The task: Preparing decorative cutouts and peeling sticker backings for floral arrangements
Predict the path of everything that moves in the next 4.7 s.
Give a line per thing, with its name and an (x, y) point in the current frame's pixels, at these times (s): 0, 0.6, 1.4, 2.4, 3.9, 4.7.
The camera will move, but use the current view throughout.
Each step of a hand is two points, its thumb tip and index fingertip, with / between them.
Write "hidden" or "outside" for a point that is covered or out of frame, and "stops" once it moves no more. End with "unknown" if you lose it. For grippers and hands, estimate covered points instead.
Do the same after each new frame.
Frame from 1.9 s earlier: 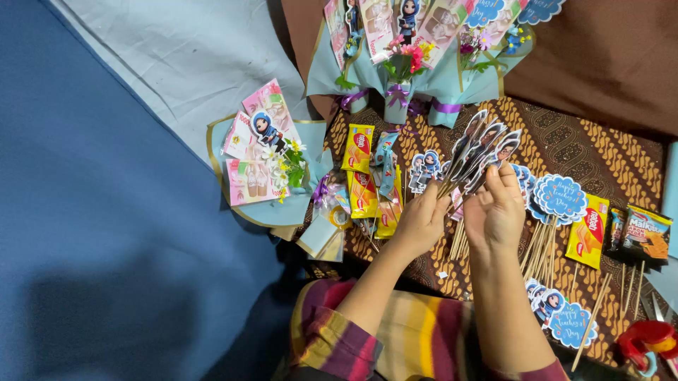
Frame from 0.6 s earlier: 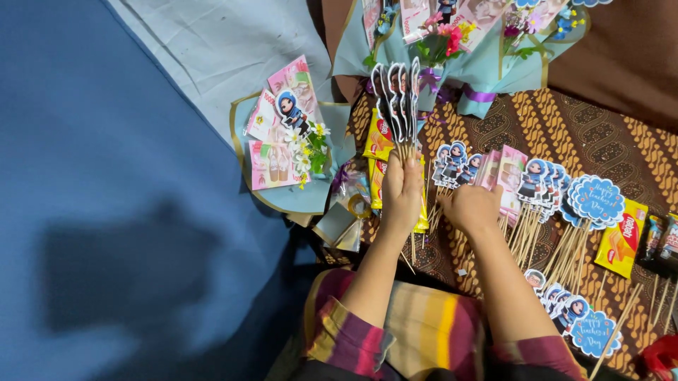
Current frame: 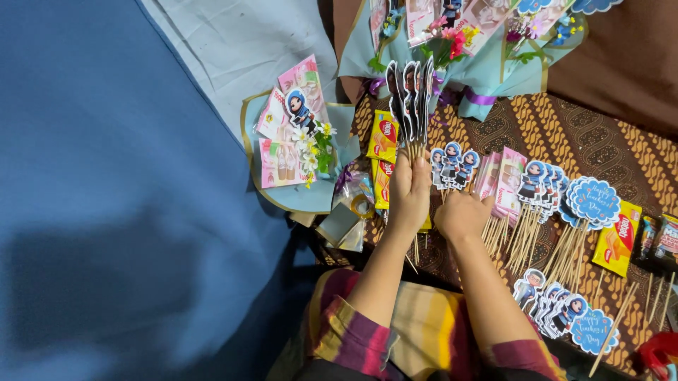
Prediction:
bunch of male teacher cutouts on skewers: (411, 106) (406, 107) (402, 108) (442, 126) (430, 128) (452, 128)
bunch of hijab teacher cutouts on skewers: (453, 168) (447, 169) (443, 175) (513, 150) (628, 180) (593, 192)
left hand: (419, 162)/(429, 160) (417, 161)/(428, 160) (413, 161)/(424, 161) (473, 181)/(463, 178) (459, 178)/(462, 177) (474, 183)/(473, 192)
right hand: (447, 207)/(452, 206) (444, 207)/(450, 209) (446, 216)/(455, 218) (471, 209)/(461, 221) (490, 207)/(488, 207) (467, 207)/(471, 206)

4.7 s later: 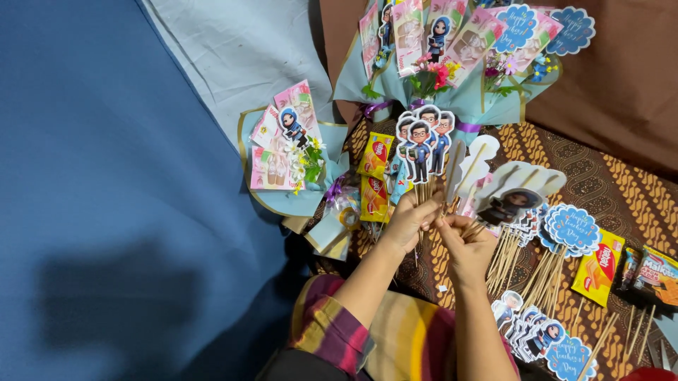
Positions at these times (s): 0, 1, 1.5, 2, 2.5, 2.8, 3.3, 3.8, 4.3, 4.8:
bunch of male teacher cutouts on skewers: (424, 146) (454, 161) (452, 162) (459, 165) (369, 157) (405, 166) (419, 153) (404, 146) (380, 143) (408, 151)
bunch of hijab teacher cutouts on skewers: (514, 197) (520, 186) (527, 181) (504, 177) (515, 202) (520, 209) (533, 192) (454, 177) (432, 163) (439, 166)
left hand: (442, 196)/(442, 204) (443, 202)/(454, 216) (442, 203)/(450, 215) (464, 211)/(460, 220) (411, 186)/(412, 190) (442, 205)/(445, 209) (447, 205)/(452, 207) (437, 196)/(428, 206) (421, 181)/(415, 206) (435, 191)/(428, 215)
right hand: (435, 218)/(439, 217) (445, 214)/(447, 215) (445, 215)/(450, 220) (443, 222)/(449, 229) (468, 216)/(448, 230) (485, 221)/(460, 228) (501, 213)/(460, 215) (447, 221)/(426, 245) (441, 213)/(439, 213) (439, 212)/(435, 208)

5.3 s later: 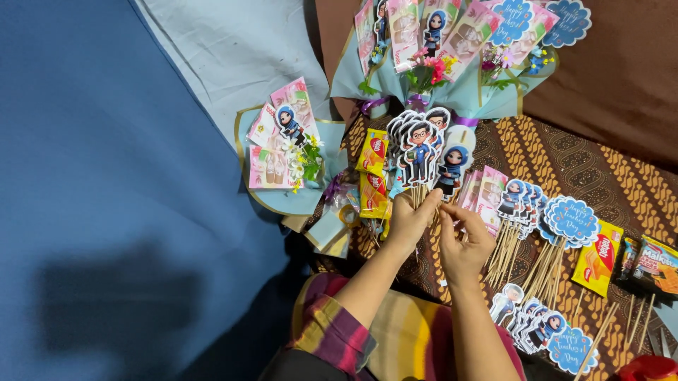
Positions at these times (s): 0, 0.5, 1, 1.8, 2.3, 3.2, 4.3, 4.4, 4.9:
bunch of male teacher cutouts on skewers: (416, 150) (446, 161) (450, 163) (449, 163) (453, 165) (456, 174) (450, 168) (447, 164) (455, 169)
bunch of hijab teacher cutouts on skewers: (454, 165) (474, 177) (481, 179) (478, 189) (483, 188) (492, 188) (475, 183) (469, 184) (482, 186)
left hand: (439, 190)/(430, 216) (452, 202)/(438, 226) (456, 204)/(441, 228) (455, 226)/(436, 226) (458, 220)/(443, 224) (451, 208)/(447, 201) (450, 212)/(449, 211) stops
right hand: (443, 210)/(442, 205) (461, 204)/(466, 209) (454, 203)/(467, 205) (472, 213)/(473, 203) (466, 209)/(480, 201) (474, 206)/(483, 203) (468, 200)/(487, 192) (465, 202)/(485, 194) (480, 203)/(502, 186)

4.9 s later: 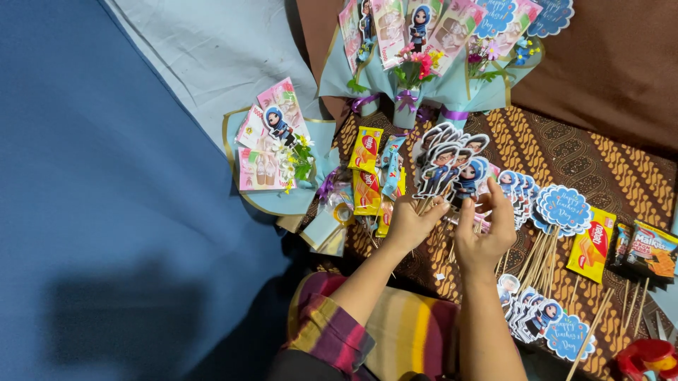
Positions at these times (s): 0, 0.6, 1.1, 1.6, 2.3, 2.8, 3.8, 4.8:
bunch of male teacher cutouts on skewers: (445, 163) (453, 169) (460, 178) (473, 190) (439, 158) (464, 171) (451, 159) (439, 154)
bunch of hijab teacher cutouts on skewers: (471, 179) (484, 197) (478, 191) (474, 194) (468, 197) (478, 197) (522, 189) hidden
left hand: (444, 207)/(444, 205) (450, 218)/(448, 215) (449, 206)/(446, 200) (446, 217)/(441, 227) (436, 203)/(443, 201) (456, 206)/(450, 214) (440, 201)/(452, 198) (451, 206)/(457, 214)
right hand: (470, 196)/(491, 178) (487, 196)/(492, 196) (479, 200)/(487, 201) (465, 204)/(468, 206) (478, 197)/(487, 192) (471, 200)/(476, 184) (532, 190)/(539, 186) (486, 177)/(480, 177)

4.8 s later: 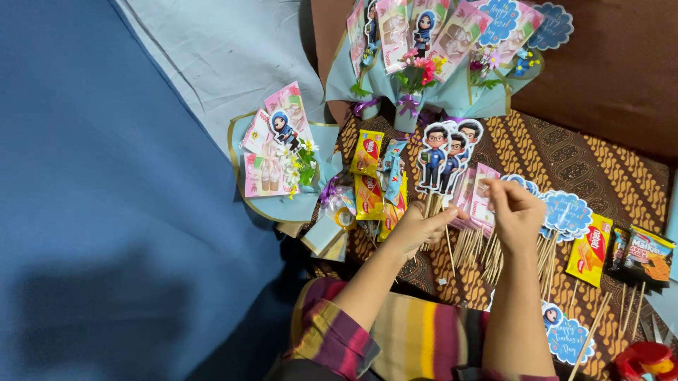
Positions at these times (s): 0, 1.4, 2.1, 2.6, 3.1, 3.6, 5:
bunch of male teacher cutouts on skewers: (447, 159) (434, 154) (459, 162) (498, 192) (493, 188) (494, 195) (500, 195)
single hijab teacher cutout on a skewer: hidden (558, 193) (518, 194) hidden hidden hidden hidden
left hand: (459, 211)/(464, 219) (450, 203)/(457, 210) (464, 214)/(464, 223) (454, 236)/(449, 217) (468, 226)/(463, 232) (448, 232)/(449, 225) (463, 215)/(464, 232)
right hand: (493, 183)/(487, 182) (555, 205)/(563, 199) (522, 185)/(529, 179) (469, 191)/(549, 181) (490, 193)/(503, 172) (495, 203)/(518, 150) (511, 184)/(511, 166)

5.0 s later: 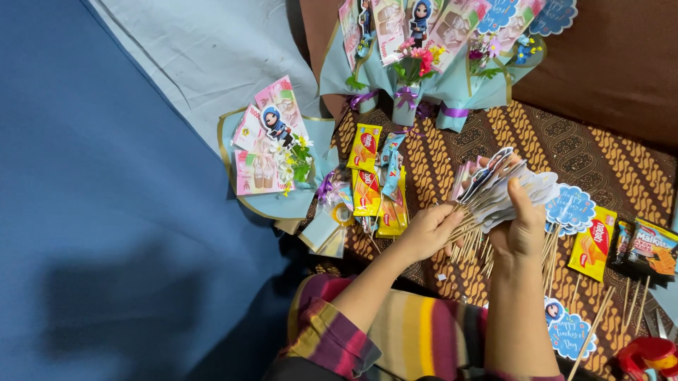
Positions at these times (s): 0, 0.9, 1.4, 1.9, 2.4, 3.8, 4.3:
left hand: (461, 213)/(462, 230) (456, 213)/(454, 217) (458, 222)/(466, 208) (459, 218)/(453, 218) (460, 216)/(457, 209) (448, 211)/(454, 213) (460, 218)/(451, 221)
right hand: (510, 180)/(510, 162) (506, 176)/(515, 164) (515, 176)/(518, 155) (520, 180)/(521, 164) (516, 180)/(518, 166) (509, 189)/(523, 174) (496, 183)/(514, 172)

